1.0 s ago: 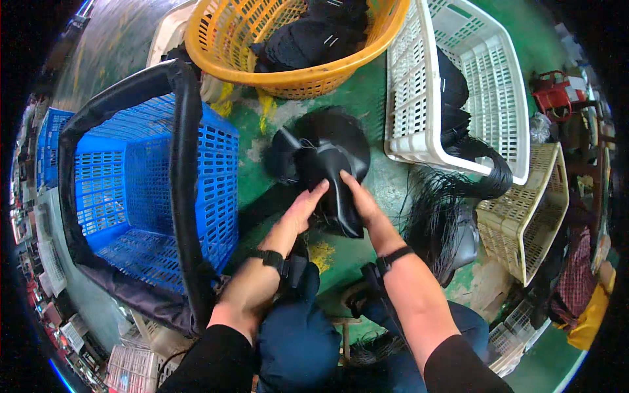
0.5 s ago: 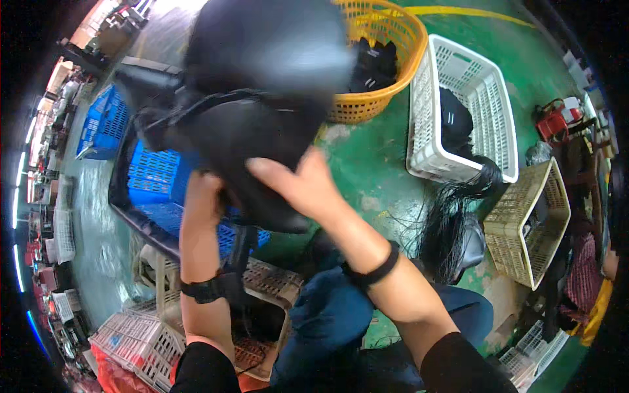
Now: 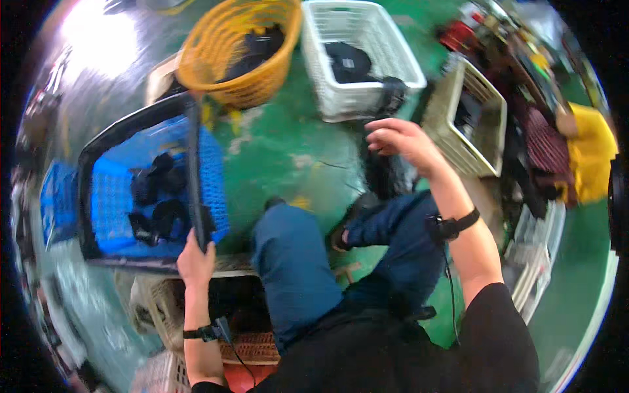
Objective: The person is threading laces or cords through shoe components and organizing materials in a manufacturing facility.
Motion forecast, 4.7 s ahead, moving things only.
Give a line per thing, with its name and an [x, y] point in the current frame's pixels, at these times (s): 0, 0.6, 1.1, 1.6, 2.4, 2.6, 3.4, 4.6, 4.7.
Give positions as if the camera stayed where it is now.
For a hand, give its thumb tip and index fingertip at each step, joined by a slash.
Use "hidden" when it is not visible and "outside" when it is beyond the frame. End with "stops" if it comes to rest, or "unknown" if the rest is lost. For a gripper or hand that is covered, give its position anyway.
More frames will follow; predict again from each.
bundle of black cords: [383, 157] [383, 157] [383, 157] [355, 136] [321, 30] [281, 26] [232, 185] [231, 178] [232, 176]
left hand: [215, 244]/[195, 227] [200, 224]/[190, 200] [283, 241]/[286, 231] [289, 242]/[295, 237] [313, 198]/[244, 143] [265, 129]/[229, 77] [151, 198]/[148, 184] [180, 217]/[186, 211] [186, 223]/[190, 213]
right hand: [384, 133]/[373, 129] [429, 219]/[430, 214] [408, 131]/[431, 131] [366, 87]/[365, 96] [309, 53]/[299, 58] outside [282, 145]/[274, 152] [273, 188]/[271, 180] [275, 187]/[272, 178]

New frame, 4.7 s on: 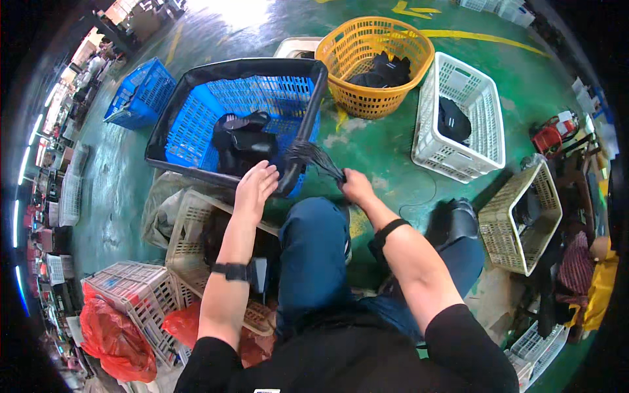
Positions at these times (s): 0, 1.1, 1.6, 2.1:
left hand: [257, 169]/[262, 165] [320, 209]/[325, 203] [384, 221]/[394, 216] [355, 241]/[366, 232]
right hand: [341, 184]/[342, 176] [449, 242]/[466, 254] [452, 223]/[458, 233] [483, 227]/[475, 222]

